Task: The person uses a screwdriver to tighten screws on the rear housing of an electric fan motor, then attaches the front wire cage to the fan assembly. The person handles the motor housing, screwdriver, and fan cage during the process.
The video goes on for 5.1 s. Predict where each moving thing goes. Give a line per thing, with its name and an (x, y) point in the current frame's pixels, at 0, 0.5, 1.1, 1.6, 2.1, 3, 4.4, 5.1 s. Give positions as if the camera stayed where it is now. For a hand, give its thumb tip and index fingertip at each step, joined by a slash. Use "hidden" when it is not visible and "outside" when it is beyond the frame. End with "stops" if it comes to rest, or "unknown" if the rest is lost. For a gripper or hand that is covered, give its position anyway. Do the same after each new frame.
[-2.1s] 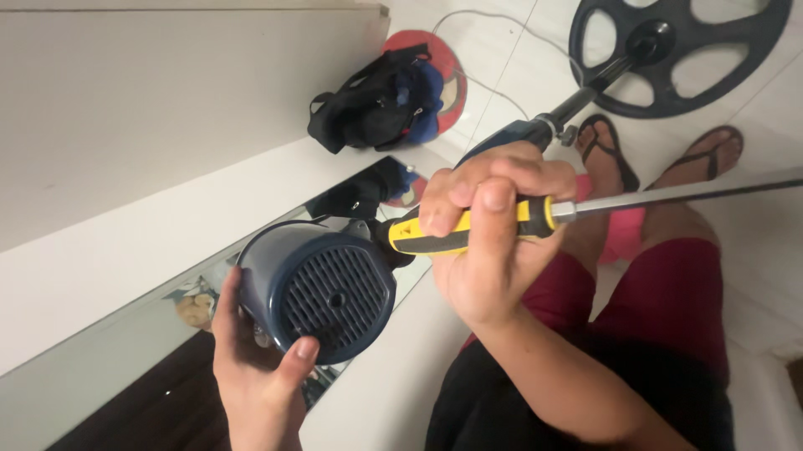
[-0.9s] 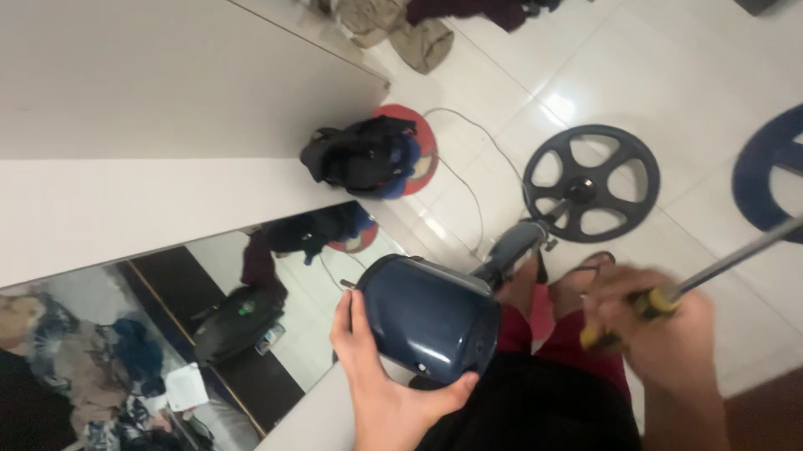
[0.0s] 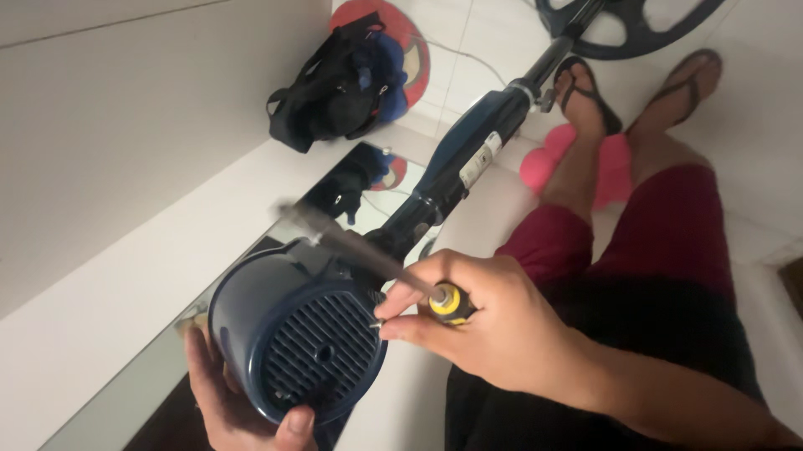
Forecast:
yellow and black screwdriver: (437, 296) (431, 288) (409, 342) (444, 280) (430, 280) (546, 330) (531, 344) (525, 352)
pedestal fan with blue motor housing and black spoked base: (296, 332) (297, 334) (295, 322) (296, 310) (303, 307) (302, 303) (301, 309) (298, 312)
small silver screw: (376, 324) (370, 321) (348, 346) (371, 318) (364, 311) (341, 313) (348, 322) (339, 329)
left hand: (299, 396)/(196, 327) (298, 401)/(194, 328) (314, 392)/(186, 323) (330, 372)/(207, 305) (352, 353)/(208, 305) (322, 364)/(206, 301) (321, 379)/(198, 308) (315, 377)/(192, 311)
right hand: (391, 330)/(403, 298) (393, 322)/(404, 283) (367, 343)/(366, 299) (384, 325)/(396, 303) (374, 325)/(396, 305) (591, 373)/(543, 326) (593, 396)/(528, 348) (593, 397)/(524, 354)

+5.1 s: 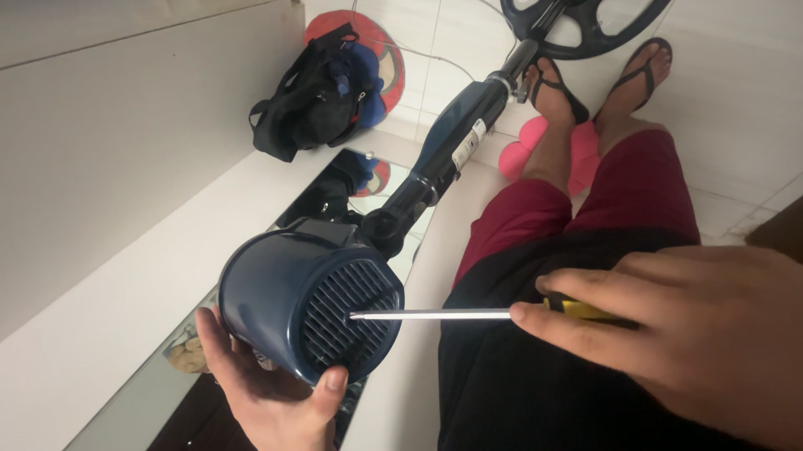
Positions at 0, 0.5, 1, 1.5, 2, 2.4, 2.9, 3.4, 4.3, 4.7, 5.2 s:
yellow and black screwdriver: (527, 312) (529, 308) (530, 340) (528, 341) (485, 326) (522, 346) (523, 330) (544, 339) (525, 350) (539, 373) (577, 321)
pedestal fan with blue motor housing and black spoked base: (310, 304) (310, 304) (310, 306) (310, 309) (307, 309) (309, 307) (317, 302) (312, 305) (310, 312) (308, 305) (296, 313)
left hand: (335, 360)/(204, 316) (334, 364)/(205, 313) (336, 361)/(203, 317) (333, 366)/(202, 316) (332, 362)/(199, 320) (337, 361)/(200, 314) (356, 353)/(213, 309) (359, 351)/(214, 309) (336, 371)/(202, 320) (346, 360)/(198, 307) (360, 355)/(180, 323)
right hand: (592, 342)/(526, 313) (589, 347)/(525, 322) (578, 379)/(523, 342) (539, 388)/(512, 354) (567, 368)/(535, 319) (601, 415)/(555, 342) (594, 378)/(554, 320) (634, 429)/(611, 329) (662, 435)/(629, 325) (622, 447)/(613, 341) (688, 392)/(729, 332)

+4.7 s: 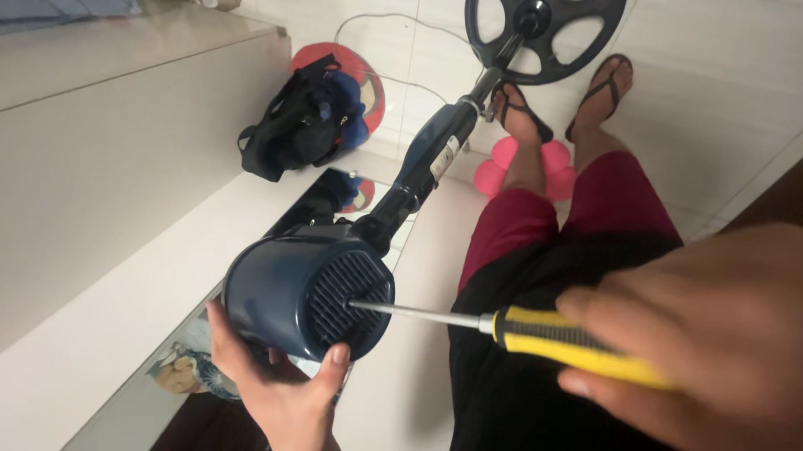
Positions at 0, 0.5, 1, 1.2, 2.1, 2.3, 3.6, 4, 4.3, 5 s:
yellow and black screwdriver: (499, 326) (528, 288) (544, 274) (551, 267) (537, 292) (527, 284) (502, 322) (516, 267) (517, 293) (523, 308)
pedestal fan with blue motor housing and black spoked base: (309, 297) (301, 301) (293, 311) (296, 307) (298, 300) (303, 302) (306, 294) (307, 293) (307, 297) (306, 300)
left hand: (344, 341)/(210, 303) (357, 334)/(200, 313) (359, 338)/(195, 317) (360, 336)/(194, 315) (357, 334)/(190, 314) (354, 333)/(201, 313) (354, 329)/(213, 306) stops
right hand: (558, 369)/(553, 298) (606, 329)/(633, 284) (677, 300)/(635, 232) (703, 269)/(673, 223) (715, 307)/(675, 232) (678, 328)/(684, 246) (663, 391)/(622, 297) (679, 247)/(687, 257) (624, 347)/(608, 234) (617, 383)/(601, 285)

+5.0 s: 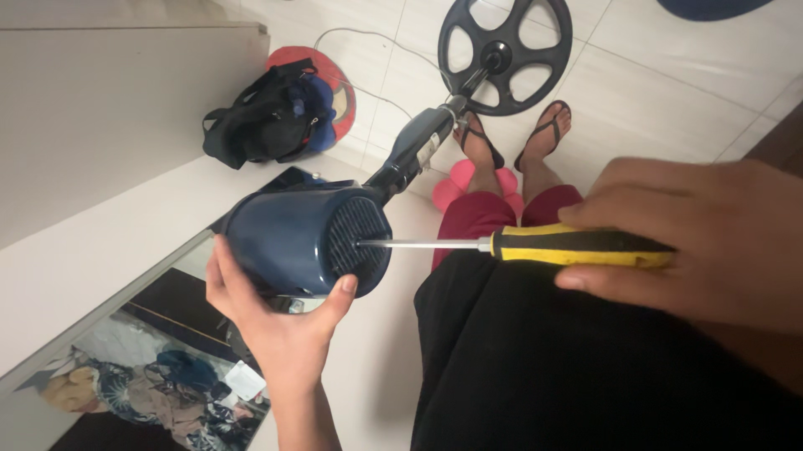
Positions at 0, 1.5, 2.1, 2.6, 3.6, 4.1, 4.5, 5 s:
yellow and black screwdriver: (502, 244) (504, 208) (492, 226) (491, 227) (572, 245) (592, 201) (614, 214) (609, 207)
pedestal fan with blue motor housing and black spoked base: (306, 243) (299, 251) (296, 251) (301, 254) (347, 244) (361, 227) (377, 229) (371, 218)
left hand: (351, 276)/(213, 239) (331, 282)/(202, 249) (330, 282)/(200, 251) (263, 286)/(207, 246) (294, 238)/(289, 205) (313, 217)/(307, 184) (333, 217)/(323, 188) (321, 207)/(315, 179)
right hand: (570, 293)/(560, 227) (591, 245)/(583, 184) (582, 253)/(544, 213) (544, 248)/(497, 206) (611, 247)/(587, 238) (642, 239)/(623, 180) (630, 220)/(642, 232) (643, 244)/(625, 193)

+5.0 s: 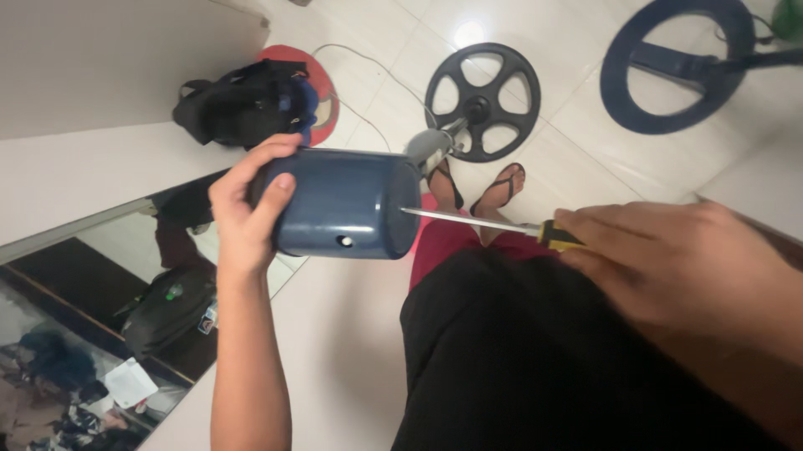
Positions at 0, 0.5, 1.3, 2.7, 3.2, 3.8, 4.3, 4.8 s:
yellow and black screwdriver: (547, 233) (545, 235) (623, 167) outside (604, 2) outside outside outside
pedestal fan with blue motor housing and black spoked base: (336, 204) (342, 211) (410, 162) (512, 84) (517, 75) (525, 72) (572, 77) (562, 64)
left hand: (292, 180)/(291, 154) (303, 180)/(300, 156) (376, 121)/(367, 101) (512, 82)/(445, 29) (452, 36)/(445, 21) (455, 42)/(459, 24) (484, 70)/(497, 29) (481, 140)/(484, 30)
right hand: (569, 269)/(561, 223) (579, 264)/(566, 235) (654, 200)/(633, 152) outside (571, 127)/outside (585, 120)/outside (650, 117)/outside (650, 105)/outside

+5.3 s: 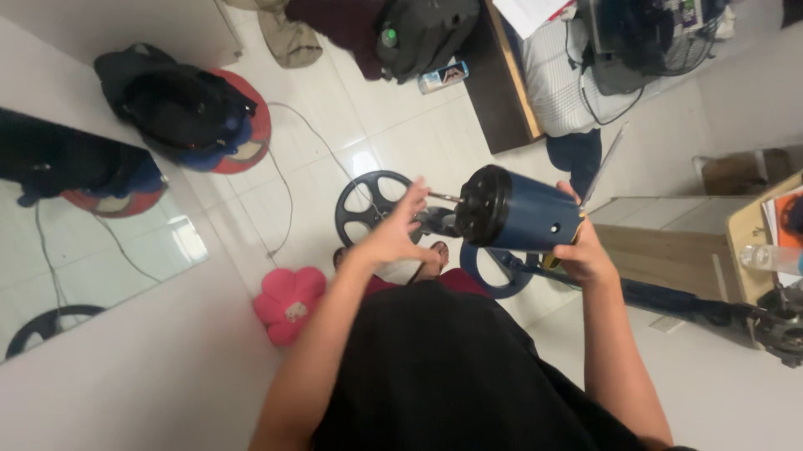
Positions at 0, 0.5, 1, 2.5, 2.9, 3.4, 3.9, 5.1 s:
yellow and black screwdriver: (585, 204) (585, 197) (575, 197) (565, 191) (565, 199) (574, 212) (578, 260) (582, 247)
pedestal fan with blue motor housing and black spoked base: (517, 210) (513, 207) (510, 212) (540, 212) (522, 199) (536, 209) (529, 200) (526, 201)
left hand: (442, 260)/(425, 173) (486, 258)/(465, 174) (499, 269)/(435, 203) (575, 199)/(571, 171) (555, 189)/(533, 165) (540, 197)/(523, 172) (525, 175)/(523, 158) (517, 182)/(519, 163)
right hand: (553, 252)/(558, 184) (555, 250)/(556, 182) (542, 258)/(551, 185) (545, 249)/(550, 183) (546, 233)/(547, 189) (570, 243)/(569, 210) (593, 284)/(580, 259) (602, 265)/(574, 247)

